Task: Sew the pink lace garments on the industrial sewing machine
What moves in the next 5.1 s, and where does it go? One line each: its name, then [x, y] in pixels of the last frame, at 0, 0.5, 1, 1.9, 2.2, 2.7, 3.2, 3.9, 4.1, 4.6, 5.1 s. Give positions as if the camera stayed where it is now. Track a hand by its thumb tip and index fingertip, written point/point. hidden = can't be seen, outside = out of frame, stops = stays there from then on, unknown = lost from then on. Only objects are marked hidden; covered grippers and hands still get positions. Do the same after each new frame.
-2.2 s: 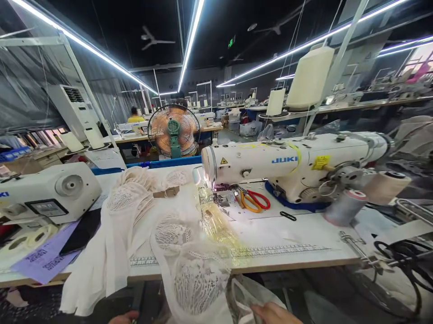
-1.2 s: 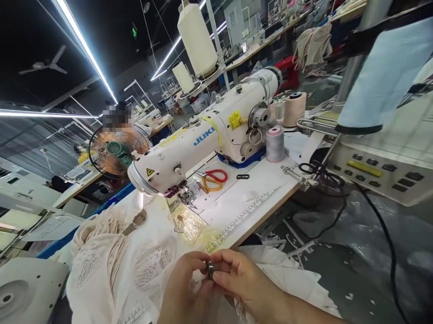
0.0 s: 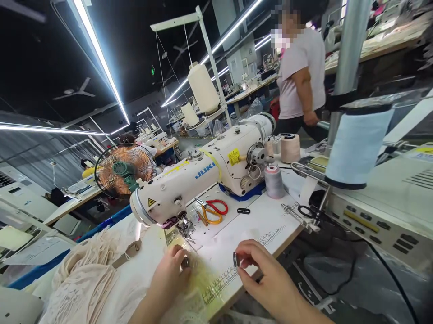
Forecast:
metal bobbin case: [185, 263] [176, 272] hidden hidden hidden hidden hidden hidden hidden hidden hidden
empty metal bobbin: [235, 259] hidden hidden hidden hidden hidden hidden [195, 155] [195, 155] [195, 155] hidden
left hand: [185, 268]/[191, 263] [190, 205]/[194, 199] [183, 158]/[188, 153] [196, 148]/[194, 151] [196, 148]/[194, 151] [199, 153]/[197, 154] [188, 144]/[188, 130] [188, 162]/[190, 165] [188, 162]/[189, 165] [188, 165]/[187, 166] [189, 167]/[188, 165]
right hand: [244, 270]/[236, 259] [197, 191]/[195, 187] [186, 147]/[189, 145] [191, 138]/[194, 137] [190, 138]/[194, 137] [190, 137]/[193, 136] [183, 136]/[185, 137] [197, 150]/[200, 151] [189, 146]/[191, 145] [191, 150]/[193, 148] [195, 157]/[197, 153]

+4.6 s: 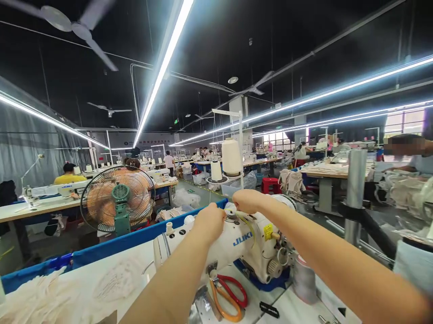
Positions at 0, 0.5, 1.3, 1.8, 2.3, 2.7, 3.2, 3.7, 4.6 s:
right hand: [225, 204]/[226, 202] [231, 213]/[232, 209] [227, 214]/[229, 212] [227, 212]/[229, 209] [229, 215]/[230, 211] [227, 215]/[229, 211] [228, 218]/[231, 215] [218, 210]/[218, 209] [235, 295]/[239, 294]

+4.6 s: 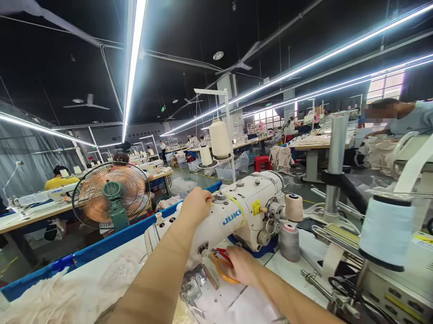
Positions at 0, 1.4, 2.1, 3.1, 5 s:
red and orange scissors: [223, 263] hidden [241, 280] stops
left hand: [210, 199]/[210, 202] [229, 300]/[235, 304] outside outside unknown

